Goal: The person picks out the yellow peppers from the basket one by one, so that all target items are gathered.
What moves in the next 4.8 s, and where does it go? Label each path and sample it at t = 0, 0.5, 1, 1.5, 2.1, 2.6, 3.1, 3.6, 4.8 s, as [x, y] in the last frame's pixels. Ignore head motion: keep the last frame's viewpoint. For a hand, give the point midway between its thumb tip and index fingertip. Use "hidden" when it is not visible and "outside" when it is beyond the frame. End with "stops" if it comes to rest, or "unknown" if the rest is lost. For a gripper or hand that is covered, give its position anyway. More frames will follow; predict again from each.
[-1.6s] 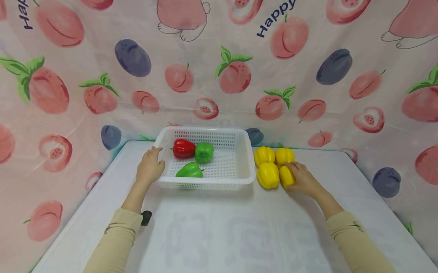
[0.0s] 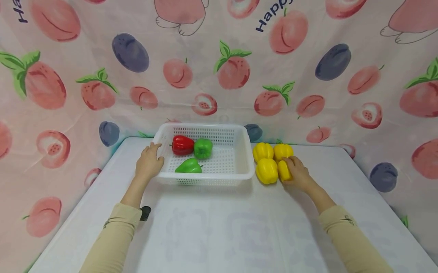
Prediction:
right hand: [284, 169] [284, 169] [284, 169] [272, 162] [250, 152] [239, 145] [231, 137] [222, 130] unknown

